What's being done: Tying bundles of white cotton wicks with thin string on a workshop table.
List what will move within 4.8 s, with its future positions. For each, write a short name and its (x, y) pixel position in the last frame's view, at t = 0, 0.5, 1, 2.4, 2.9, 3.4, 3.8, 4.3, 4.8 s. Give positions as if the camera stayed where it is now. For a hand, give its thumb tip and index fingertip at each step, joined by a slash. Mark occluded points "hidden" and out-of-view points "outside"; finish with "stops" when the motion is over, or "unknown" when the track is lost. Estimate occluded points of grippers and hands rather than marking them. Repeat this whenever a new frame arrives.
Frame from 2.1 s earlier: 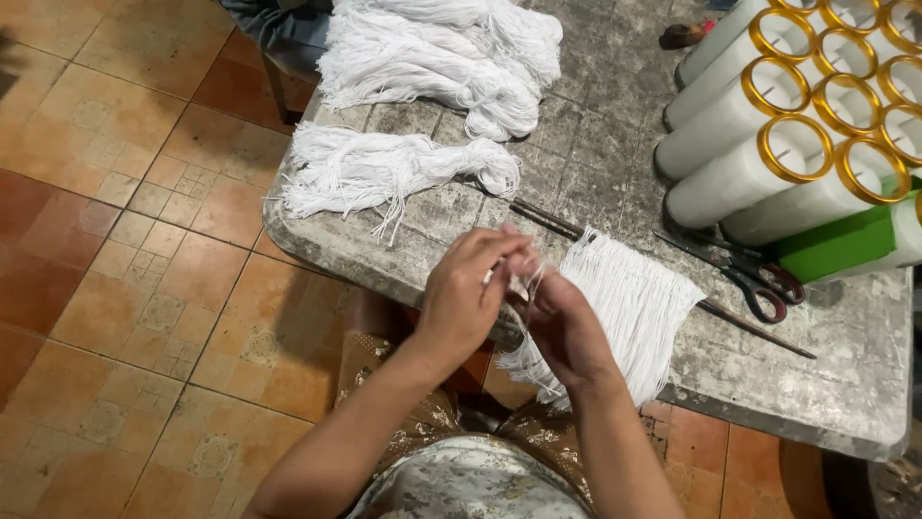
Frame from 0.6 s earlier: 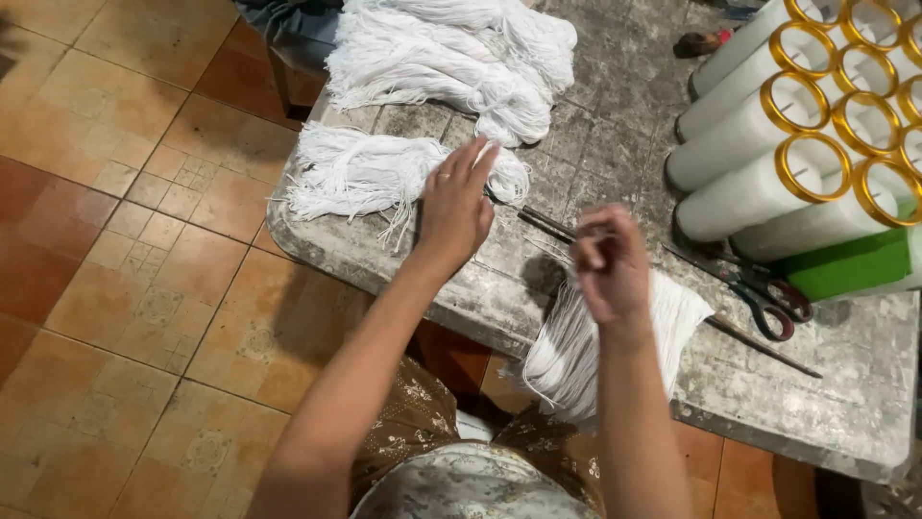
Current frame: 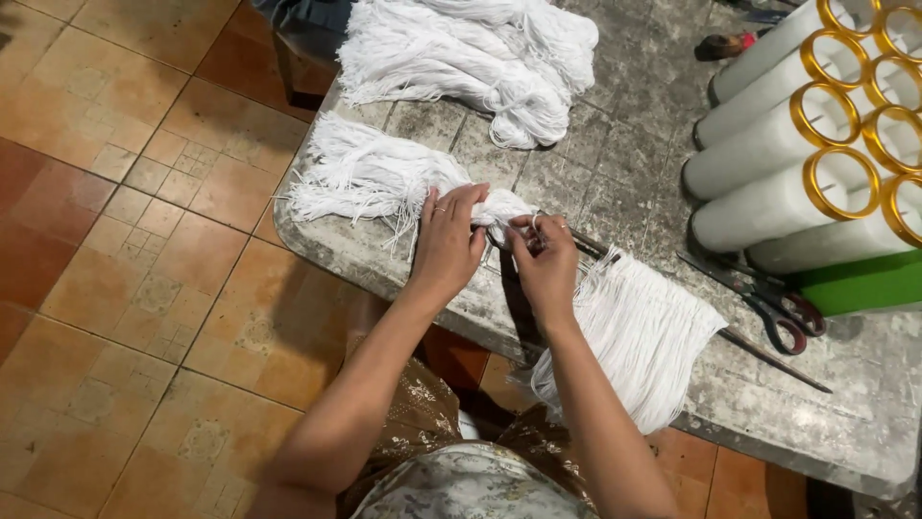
small bunch of looped white wick strands: (536, 226) (551, 253) outside (504, 277) (501, 278) (538, 279) (565, 283) (649, 291) (541, 278)
left hand: (481, 232)/(484, 191) (480, 233)/(481, 228) (477, 199)/(487, 165) (449, 258)/(440, 256) (421, 284)/(410, 282) (473, 298)/(466, 295) (507, 307)/(529, 294) (485, 274)/(479, 268) (529, 302)/(525, 303)
right hand: (506, 232)/(513, 223) (520, 256)/(528, 258) outside (493, 278)/(481, 253) (479, 283)/(471, 255) (484, 305)/(489, 270) (515, 285)/(521, 280) (623, 277)/(644, 260) (512, 288)/(521, 275)

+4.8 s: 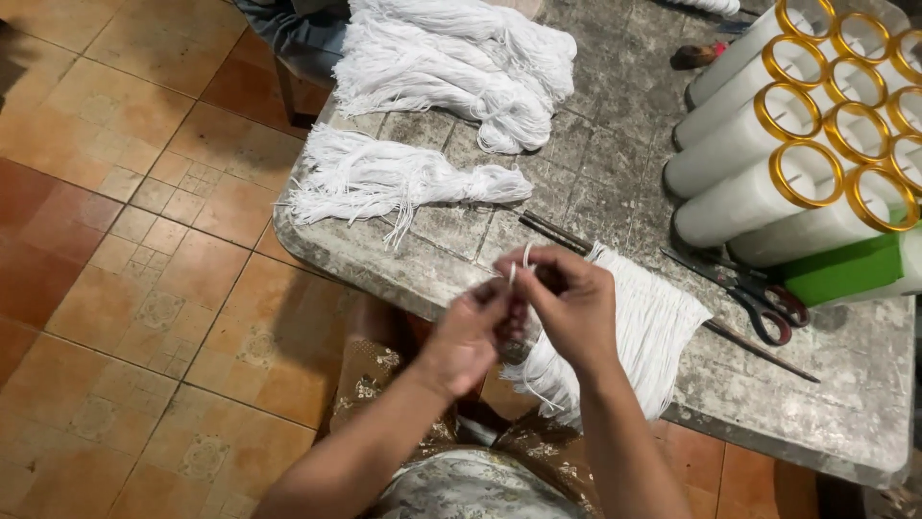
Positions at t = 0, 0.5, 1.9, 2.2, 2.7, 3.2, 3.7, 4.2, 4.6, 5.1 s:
small bunch of looped white wick strands: (523, 264) (569, 285) (547, 302) (549, 299) (564, 299) (562, 304) (568, 305) stops
left hand: (514, 289)/(511, 291) (540, 285)/(550, 278) (525, 285)/(527, 293) (538, 288)/(539, 297) (540, 297)/(536, 302) (521, 282)/(521, 290) (516, 280)/(518, 288) (516, 278)/(516, 287) (540, 309)/(536, 313) (543, 297)/(533, 296)
right hand: (495, 273)/(503, 260) (546, 287)/(553, 281) (558, 293)/(546, 301) (569, 291)/(540, 313) (600, 289)/(559, 269) (548, 303)/(542, 300) (554, 306)/(544, 302) (554, 304)/(546, 304) (562, 302)/(538, 297) (554, 303)/(551, 311)

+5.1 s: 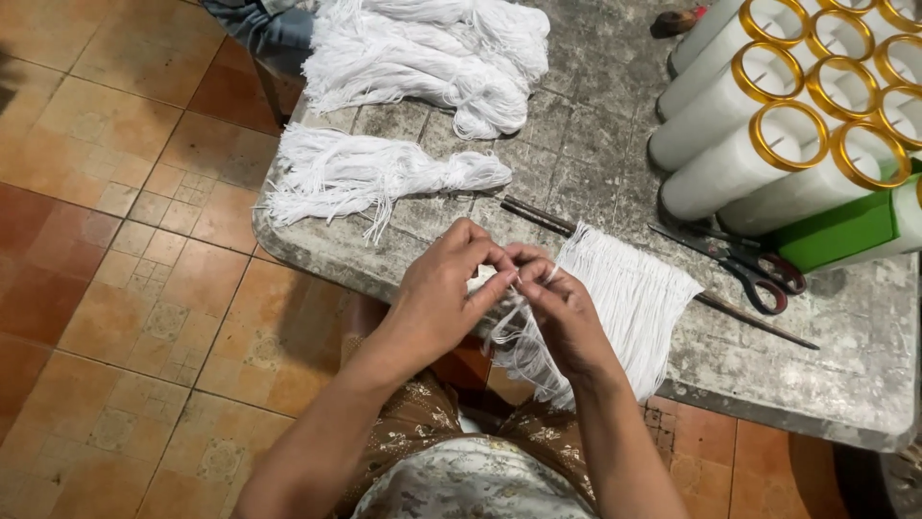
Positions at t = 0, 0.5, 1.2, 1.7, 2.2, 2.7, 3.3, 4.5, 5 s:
small bunch of looped white wick strands: (539, 281) (536, 279) (529, 283) (542, 277) (542, 276) (533, 206) (526, 207) (562, 255) (487, 252)
left hand: (509, 276)/(500, 276) (504, 281)/(497, 279) (503, 276)/(499, 273) (530, 304)/(522, 295) (457, 257)/(455, 241) (445, 211)/(445, 185) (442, 201)/(448, 183) (405, 253)/(404, 245) (432, 263)/(426, 266)
right hand: (522, 282)/(521, 290) (518, 279)/(520, 281) (511, 295)/(507, 294) (605, 253)/(531, 216) (658, 249)/(621, 221) (490, 215)/(505, 200) (480, 221)/(491, 220) (514, 275)/(533, 256) (454, 265)/(465, 264)

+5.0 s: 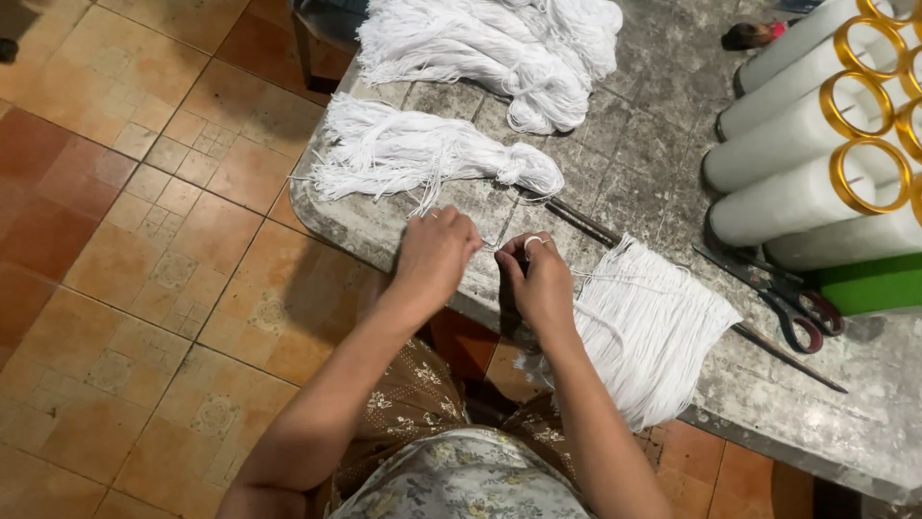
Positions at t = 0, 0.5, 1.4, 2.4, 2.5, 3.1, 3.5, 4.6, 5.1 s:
small bunch of looped white wick strands: (532, 247) (532, 245) (541, 253) (590, 255) (583, 265) (615, 292) (617, 288) (590, 288) (603, 297)
left hand: (473, 251)/(467, 254) (484, 255)/(474, 255) (500, 242)/(521, 235) (528, 280)/(526, 282) (539, 294)/(536, 297) (572, 302)/(575, 290) (583, 286)/(576, 283) (538, 261)/(545, 272) (543, 264)/(546, 273)
right hand: (496, 256)/(507, 256) (496, 255)/(507, 256) (497, 261)/(506, 255) (544, 265)/(551, 258) (529, 275)/(536, 262) (579, 290)/(587, 283) (587, 282)/(593, 281) (580, 284)/(570, 294) (567, 290)/(563, 289)

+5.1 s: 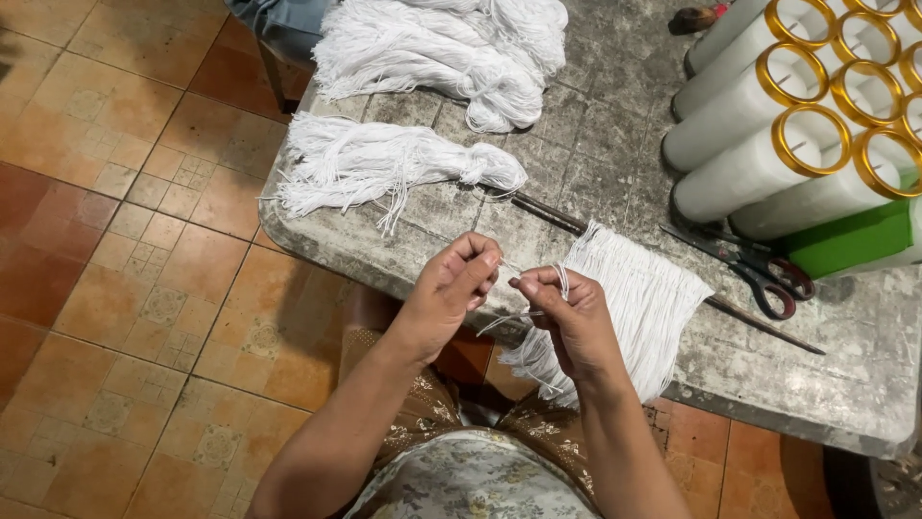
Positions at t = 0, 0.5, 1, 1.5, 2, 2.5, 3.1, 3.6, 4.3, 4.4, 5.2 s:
small bunch of looped white wick strands: (556, 284) (551, 267) (531, 279) (542, 269) (536, 266) (534, 284) (662, 277) (524, 210) (521, 203) (521, 201) (633, 424)
left hand: (494, 258)/(499, 266) (504, 283)/(497, 282) (501, 256)/(506, 249) (523, 283)/(517, 280) (533, 282)/(523, 271) (526, 297)/(519, 290) (467, 231)/(472, 226) (457, 212)/(458, 182) (465, 187)/(456, 157) (465, 185)/(453, 160) (455, 189)/(471, 177)
right hand: (523, 281)/(521, 281) (513, 282)/(512, 277) (566, 260)/(517, 250) (600, 249)/(532, 216) (580, 256)/(518, 231) (539, 265)/(498, 248) (731, 240)/(704, 240) (496, 206)/(501, 201) (489, 196)/(500, 193) (491, 194)/(497, 194) (633, 453)/(649, 467)

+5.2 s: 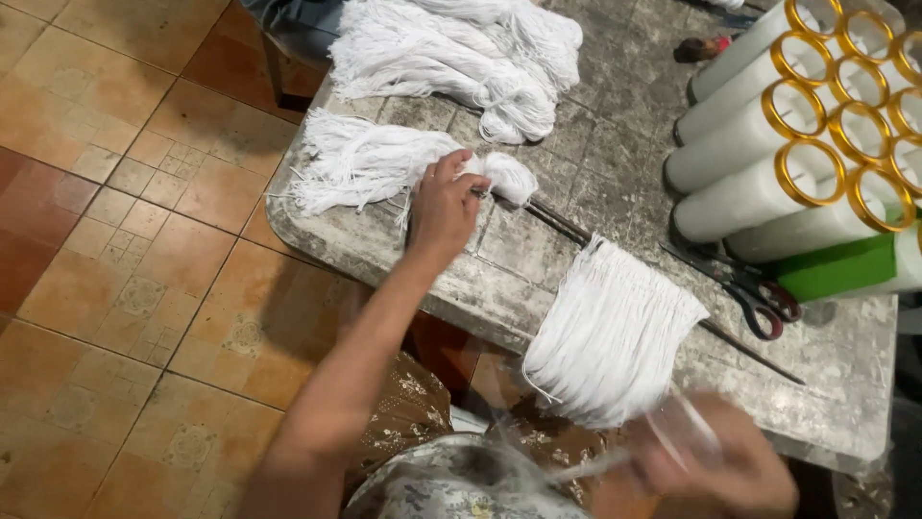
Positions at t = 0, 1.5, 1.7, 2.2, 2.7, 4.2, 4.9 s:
small bunch of looped white wick strands: (655, 440) (482, 257) (482, 257) (491, 257) (532, 265) (571, 286) (576, 279)
left hand: (470, 197)/(487, 186) (440, 271)/(435, 262) (453, 260)/(447, 259) (435, 259)/(431, 250) (489, 263)/(479, 259) (528, 288)/(530, 283) (539, 277)/(530, 280)
right hand: (658, 469)/(670, 483) (459, 260)/(467, 258) (462, 258)/(470, 256) (464, 255)/(477, 254) (483, 280)/(487, 270) (532, 297)/(539, 286) (544, 278)/(547, 278)

